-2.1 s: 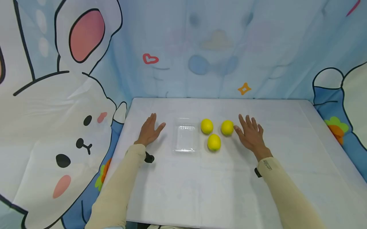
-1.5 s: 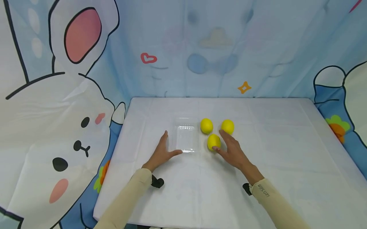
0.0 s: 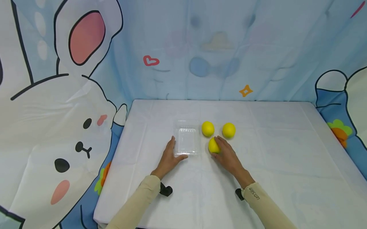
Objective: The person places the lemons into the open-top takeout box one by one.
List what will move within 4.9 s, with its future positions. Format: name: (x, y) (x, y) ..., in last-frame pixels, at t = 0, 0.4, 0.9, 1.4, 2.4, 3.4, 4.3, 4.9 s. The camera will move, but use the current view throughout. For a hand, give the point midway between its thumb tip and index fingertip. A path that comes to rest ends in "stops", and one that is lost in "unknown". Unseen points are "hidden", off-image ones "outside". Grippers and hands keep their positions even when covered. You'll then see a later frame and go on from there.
yellow lemon: (214, 146) (214, 146) (204, 139) (188, 139) (185, 144) stops
right hand: (223, 145) (223, 145) (212, 139) (197, 139) (194, 141) (194, 142) unknown

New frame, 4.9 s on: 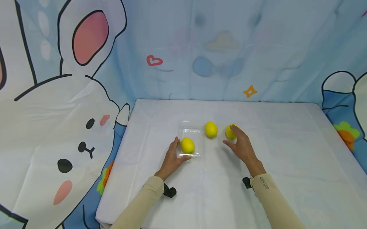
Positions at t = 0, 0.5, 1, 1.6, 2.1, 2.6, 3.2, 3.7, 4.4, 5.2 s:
yellow lemon: (231, 132) (231, 132) (233, 132) (233, 132) (233, 133) (231, 136) (217, 137) (207, 134) (197, 133) (191, 134)

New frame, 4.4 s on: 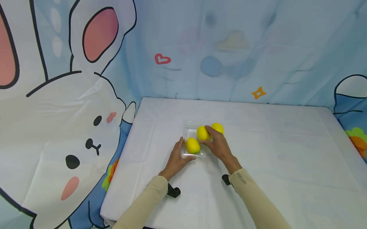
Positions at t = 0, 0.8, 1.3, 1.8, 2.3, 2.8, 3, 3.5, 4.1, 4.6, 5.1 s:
right hand: (213, 133) (212, 135) (225, 131) (234, 132) (231, 131) (227, 131) (226, 131) (225, 130) (225, 129) (228, 131) (222, 131)

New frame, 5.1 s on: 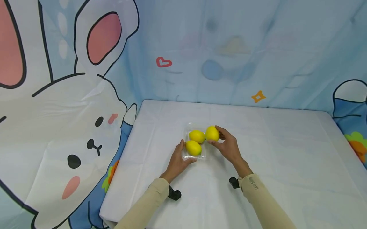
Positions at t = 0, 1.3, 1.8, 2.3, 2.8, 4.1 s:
yellow lemon: (212, 134) (206, 140) (204, 141) stops
right hand: (221, 133) (215, 138) (213, 140) stops

